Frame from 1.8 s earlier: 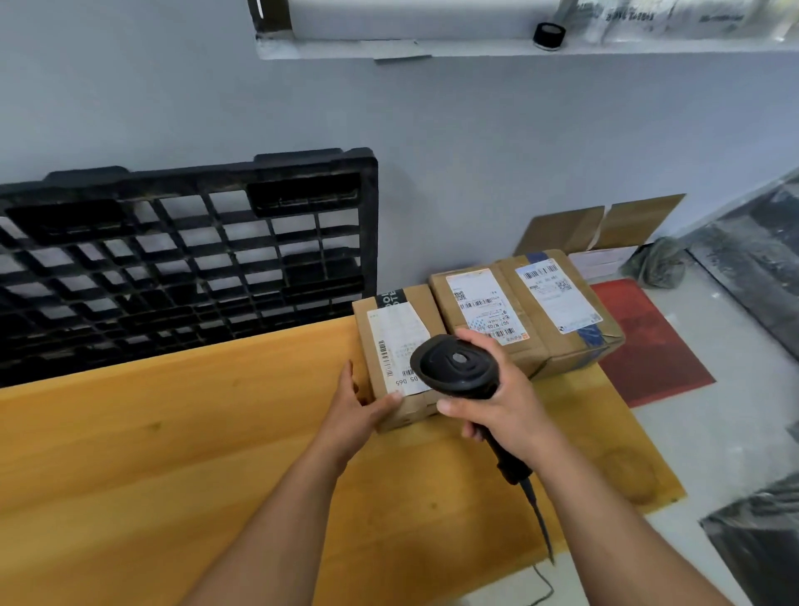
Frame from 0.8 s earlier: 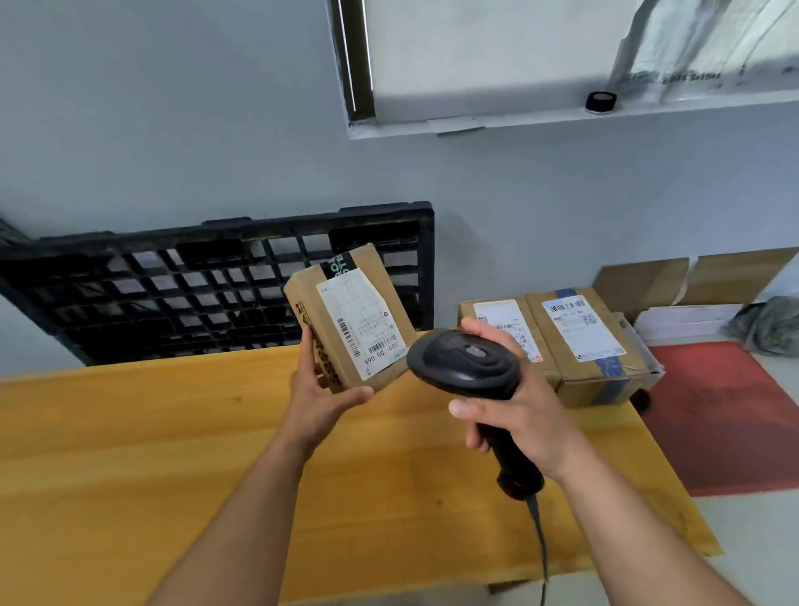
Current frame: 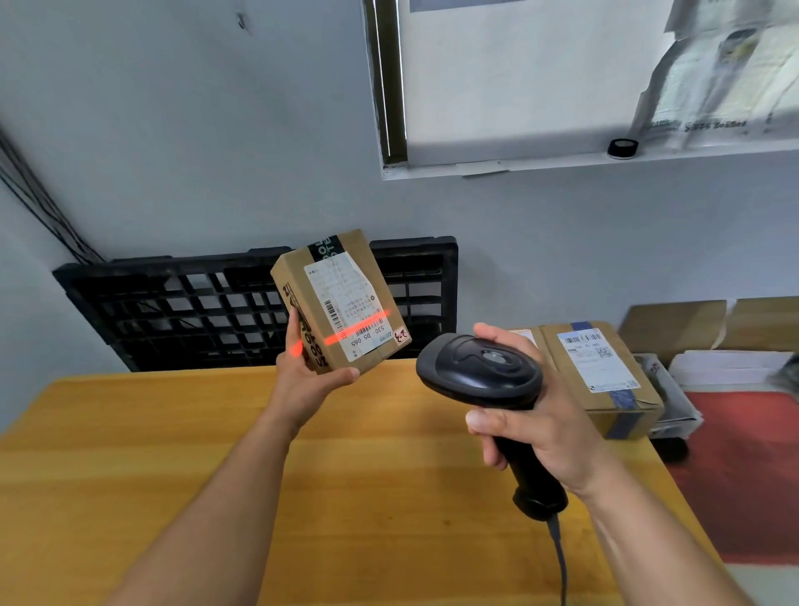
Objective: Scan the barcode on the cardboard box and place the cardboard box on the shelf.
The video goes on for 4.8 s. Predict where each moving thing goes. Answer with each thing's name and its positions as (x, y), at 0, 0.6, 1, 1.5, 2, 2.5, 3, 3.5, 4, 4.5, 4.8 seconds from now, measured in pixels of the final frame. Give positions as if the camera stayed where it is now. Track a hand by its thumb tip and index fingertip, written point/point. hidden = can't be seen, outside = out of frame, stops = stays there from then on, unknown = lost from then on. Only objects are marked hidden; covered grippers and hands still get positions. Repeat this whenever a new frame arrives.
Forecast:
black barcode scanner: (492, 395) (500, 426) (399, 534) outside hidden hidden hidden hidden hidden hidden hidden
cardboard box with black tape: (341, 305) (313, 332) (185, 472) outside hidden hidden hidden hidden hidden hidden hidden
left hand: (358, 378)/(296, 305) (342, 411)/(262, 334) (235, 576)/(115, 512) outside unknown
right hand: (464, 420)/(470, 327) (468, 464)/(471, 352) outside/(358, 441) outside unknown

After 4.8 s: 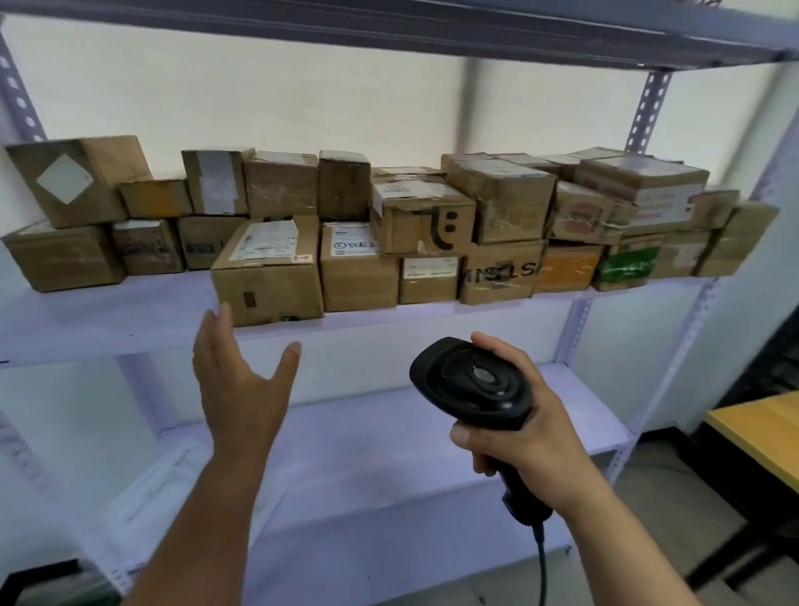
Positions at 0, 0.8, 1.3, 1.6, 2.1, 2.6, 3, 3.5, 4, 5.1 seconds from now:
black barcode scanner: (483, 404) outside outside outside hidden hidden hidden hidden hidden hidden
left hand: (292, 344)/(225, 308) outside/(748, 476) outside outside outside unknown
right hand: (452, 438)/(467, 342) outside outside outside unknown

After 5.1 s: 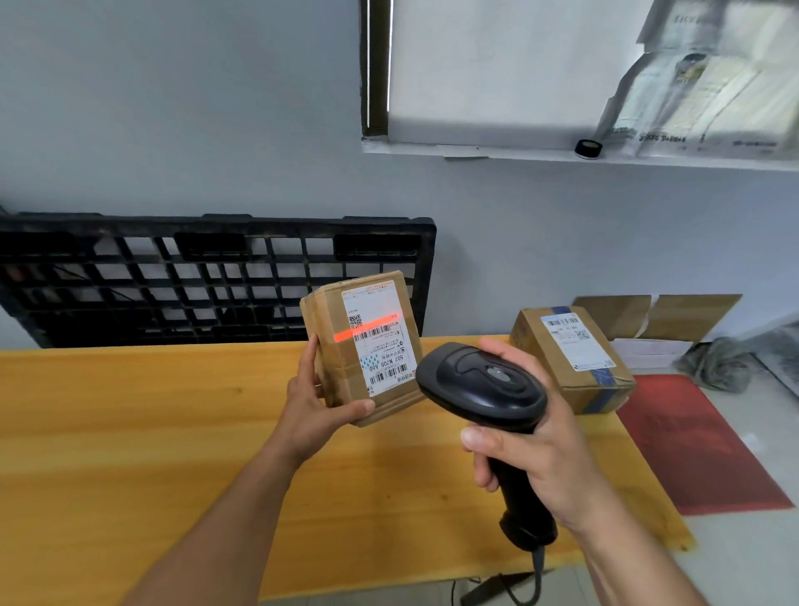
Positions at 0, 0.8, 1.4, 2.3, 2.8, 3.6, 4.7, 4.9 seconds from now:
black barcode scanner: (493, 414) (574, 461) outside hidden hidden hidden hidden hidden
cardboard box with clear tape: (366, 346) (301, 380) outside hidden hidden hidden hidden hidden
left hand: (376, 410)/(316, 329) (335, 460)/(226, 388) outside unknown
right hand: (460, 438)/(475, 346) (561, 531)/(524, 364) outside unknown

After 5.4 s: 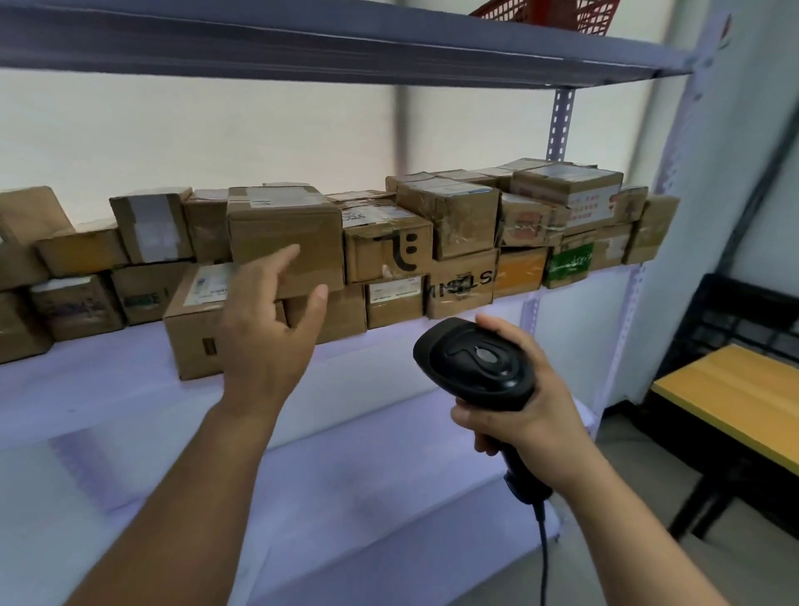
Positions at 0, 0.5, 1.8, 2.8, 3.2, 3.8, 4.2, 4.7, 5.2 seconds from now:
black barcode scanner: (484, 386) (663, 464) outside hidden hidden hidden hidden hidden hidden
left hand: (316, 283)/(293, 247) (491, 406)/(476, 374) outside outside unknown
right hand: (454, 417)/(475, 324) (616, 492)/(648, 386) outside unknown

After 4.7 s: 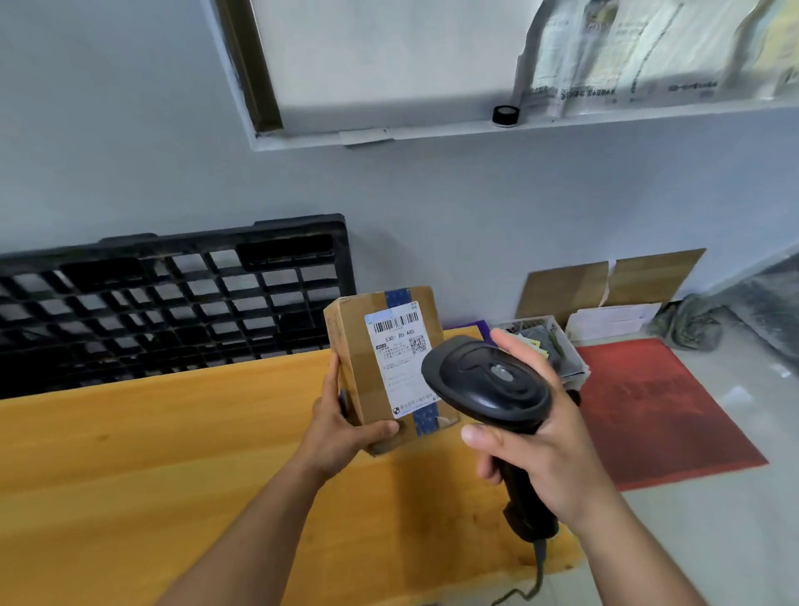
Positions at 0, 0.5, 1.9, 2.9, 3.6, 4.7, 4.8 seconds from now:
black barcode scanner: (497, 409) (375, 461) (255, 567) hidden hidden hidden hidden
cardboard box with blue tape: (391, 369) (290, 384) (91, 545) hidden hidden hidden hidden
left hand: (396, 431)/(335, 351) (295, 458)/(225, 369) outside unknown
right hand: (463, 437)/(489, 331) (326, 505)/(364, 362) outside/(202, 470) unknown

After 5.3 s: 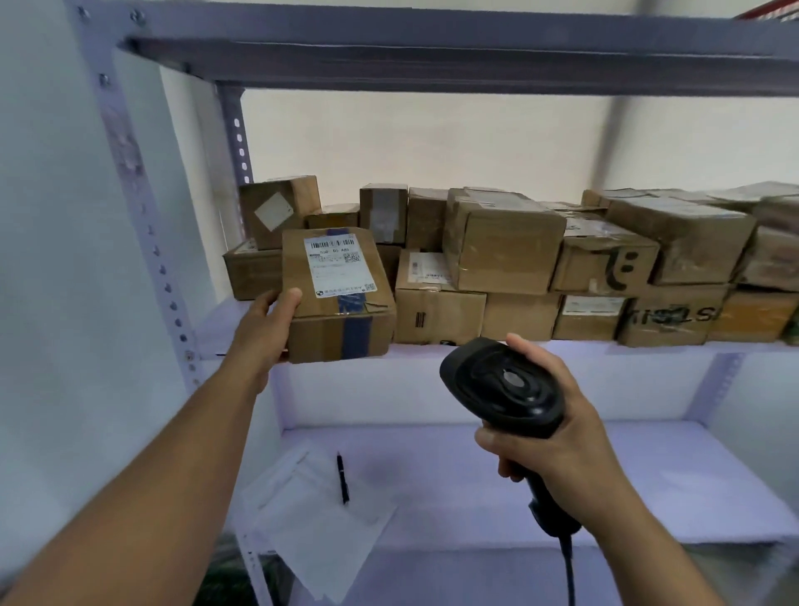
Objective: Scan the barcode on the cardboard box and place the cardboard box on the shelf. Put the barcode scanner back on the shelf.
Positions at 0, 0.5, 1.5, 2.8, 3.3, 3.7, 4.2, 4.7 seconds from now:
black barcode scanner: (514, 410) (483, 401) (600, 434) (601, 453) (547, 476) (531, 474) (530, 475) (537, 476)
left hand: (293, 282)/(286, 285) (329, 317)/(296, 269) (424, 401)/(393, 358) (614, 500)/(589, 448) (555, 511)/(539, 472) (537, 495)/(522, 470) (532, 486)/(524, 474) (541, 506)/(522, 484)
right hand: (478, 446)/(501, 343) (453, 431)/(477, 338) (551, 444)/(619, 353) (626, 510)/(613, 476) (566, 521)/(556, 495) (542, 503)/(534, 483) (539, 492)/(529, 480) (556, 508)/(555, 491)

